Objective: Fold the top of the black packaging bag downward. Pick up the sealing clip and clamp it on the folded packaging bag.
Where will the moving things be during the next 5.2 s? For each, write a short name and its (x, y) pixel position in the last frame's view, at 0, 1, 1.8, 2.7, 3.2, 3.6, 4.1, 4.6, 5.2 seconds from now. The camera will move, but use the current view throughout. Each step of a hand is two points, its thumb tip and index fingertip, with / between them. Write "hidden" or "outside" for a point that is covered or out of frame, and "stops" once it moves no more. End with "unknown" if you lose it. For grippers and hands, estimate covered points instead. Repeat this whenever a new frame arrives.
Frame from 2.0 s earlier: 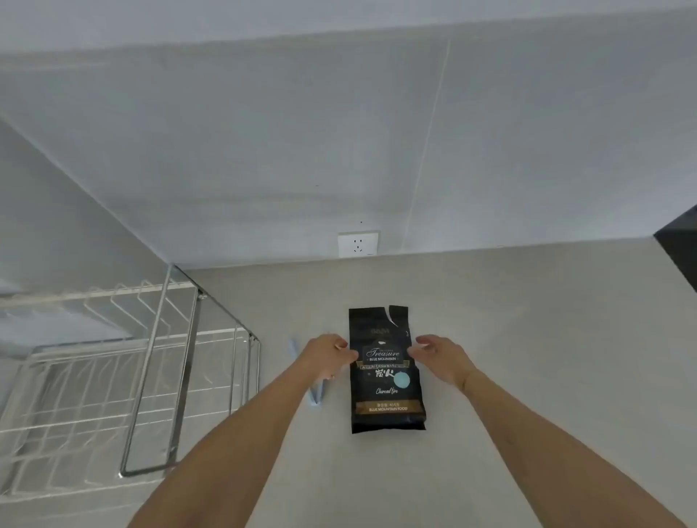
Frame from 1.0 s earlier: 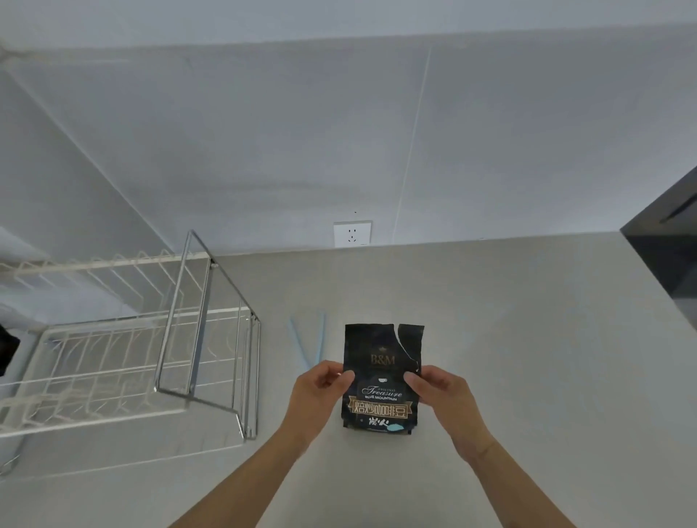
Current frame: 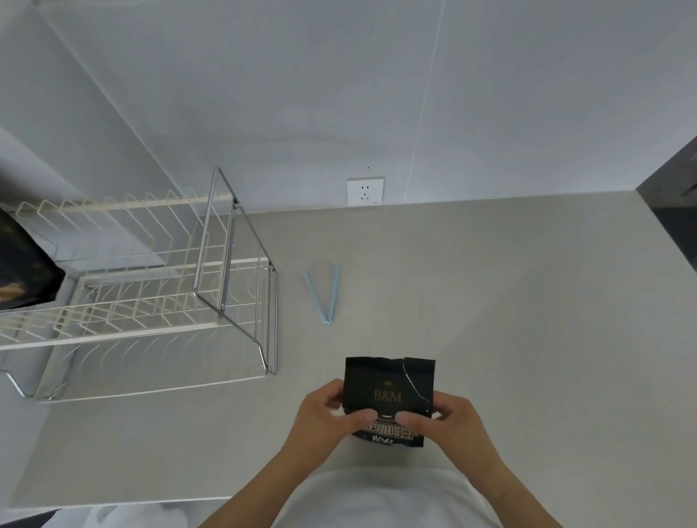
black coffee bag: (388, 403) (388, 403) (371, 418) (388, 417) (394, 421) (386, 421) stops
light blue sealing clip: (325, 295) (325, 295) (325, 295) (325, 295) (325, 295) (325, 295) (325, 295) (323, 303) (373, 361)
left hand: (372, 414)/(367, 393) (359, 399)/(367, 380) (360, 406)/(358, 400) (360, 402)/(357, 398) (387, 397)/(376, 397) (377, 404)/(337, 400) (340, 330)/(326, 322) (333, 325)/(323, 324) (337, 384)/(340, 375)
right hand: (399, 419)/(398, 404) (405, 412)/(403, 383) (369, 400)/(370, 402) (419, 407)/(424, 411) (421, 408)/(423, 411) (412, 413)/(419, 412) (402, 424)/(409, 422) (402, 422)/(412, 417) (403, 418)/(413, 412)

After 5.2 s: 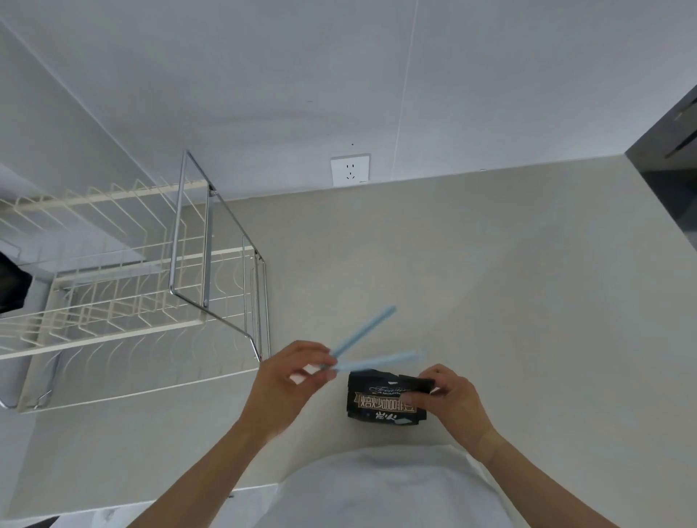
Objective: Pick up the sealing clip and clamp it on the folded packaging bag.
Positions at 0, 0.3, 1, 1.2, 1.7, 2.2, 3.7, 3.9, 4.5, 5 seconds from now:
black coffee bag: (386, 400) (387, 402) (388, 405) (387, 404) (387, 404) (394, 403) (400, 405) (397, 405) (407, 409) (402, 410)
light blue sealing clip: (368, 346) (380, 381) (394, 386) (395, 386) (393, 391) (401, 384) (413, 387) (410, 389) (427, 392) (417, 396)
left hand: (333, 373)/(335, 363) (339, 391)/(343, 383) (358, 390)/(352, 376) (361, 390)/(357, 376) (372, 401)/(373, 370) (396, 395)/(397, 368) (398, 399)/(402, 377) (395, 391)/(398, 376) (409, 379)/(415, 387) (404, 379)/(407, 383)
right hand: (402, 400)/(412, 394) (410, 401)/(413, 392) (413, 399)/(417, 391) (410, 398)/(416, 387) (404, 396)/(409, 392) (395, 396)/(407, 388) (421, 401)/(424, 383) (416, 398)/(418, 379) (410, 394)/(415, 386) (407, 401)/(415, 394)

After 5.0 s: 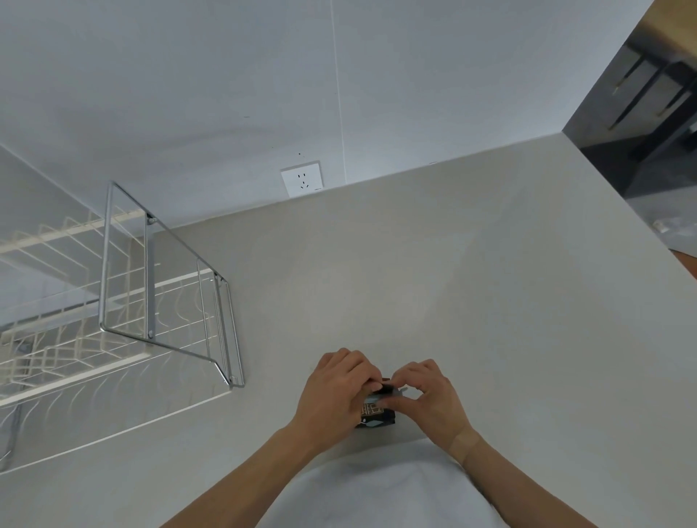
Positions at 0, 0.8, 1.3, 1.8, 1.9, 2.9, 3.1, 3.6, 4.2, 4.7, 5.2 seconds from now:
black coffee bag: (374, 410) (338, 409) (334, 410) (335, 410) (336, 409) (344, 406) (355, 407) (374, 406) (357, 405) stops
light blue sealing clip: (377, 395) (330, 388) (328, 396) (326, 399) (327, 398) (346, 394) (357, 395) (384, 390) (363, 391) stops
left hand: (371, 379)/(374, 383) (321, 392)/(320, 378) (316, 397)/(316, 388) (318, 405)/(316, 391) (317, 404)/(314, 390) (327, 406)/(323, 382) (343, 404)/(344, 376) (377, 390)/(377, 390) (353, 398)/(349, 362) (335, 429)/(328, 378) (335, 426)/(326, 378)
right hand: (378, 401)/(386, 392) (320, 390)/(321, 382) (331, 387)/(329, 392) (329, 401)/(334, 395) (331, 400)/(338, 395) (353, 415)/(347, 383) (388, 414)/(384, 383) (380, 403)/(378, 389) (381, 430)/(384, 372) (377, 434)/(374, 382) (373, 432)/(374, 388)

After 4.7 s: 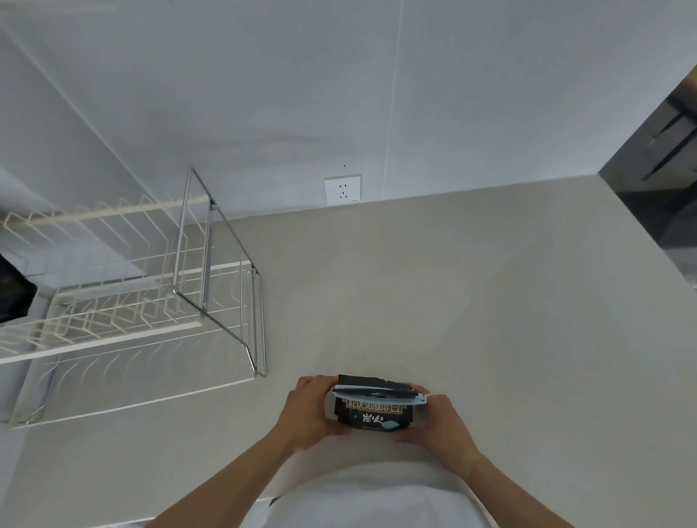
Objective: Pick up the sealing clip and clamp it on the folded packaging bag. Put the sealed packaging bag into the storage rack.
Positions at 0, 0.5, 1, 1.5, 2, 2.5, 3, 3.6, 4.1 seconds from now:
black coffee bag: (375, 406) (375, 404) (390, 355) (321, 169) (53, 119) outside (65, 259) (41, 271) (27, 276)
light blue sealing clip: (379, 395) (380, 392) (397, 340) (335, 130) (48, 77) outside (70, 241) (45, 252) (40, 258)
left hand: (351, 430)/(348, 379) (351, 427)/(347, 380) (352, 378)/(347, 333) (258, 231)/(240, 157) (0, 205)/outside outside (33, 299)/(16, 246) (1, 293)/outside outside
right hand: (392, 440)/(394, 390) (389, 438)/(393, 396) (402, 388)/(415, 343) (340, 249)/(362, 174) (79, 195)/(104, 125) (9, 253)/(37, 193) (89, 290)/(105, 244) (61, 291)/(83, 237) (74, 296)/(82, 248)

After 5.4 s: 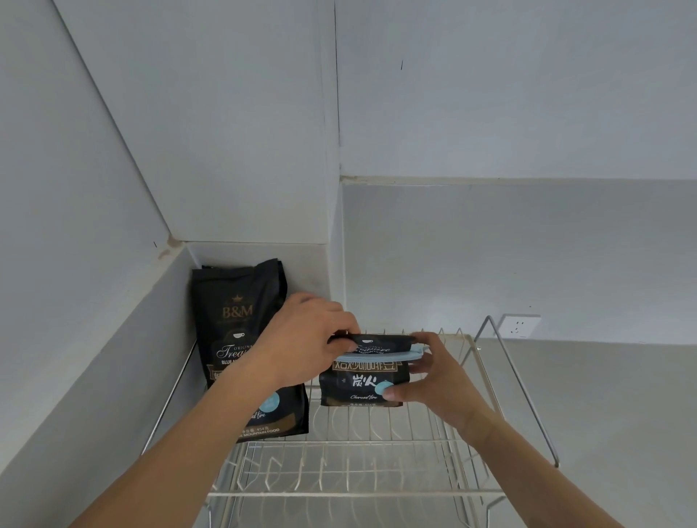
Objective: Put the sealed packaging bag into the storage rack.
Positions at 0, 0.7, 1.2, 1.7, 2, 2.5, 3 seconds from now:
left hand: (357, 337)/(358, 335) (366, 336)/(367, 332) (362, 339)/(361, 335) (360, 341)/(356, 337) (358, 355)/(357, 336) (348, 349)/(346, 336) (346, 346)/(346, 333)
right hand: (382, 393)/(403, 347) (395, 386)/(414, 346) (390, 402)/(402, 356) (385, 399)/(400, 353) (387, 398)/(402, 356) (387, 390)/(401, 353) (384, 390)/(400, 355)

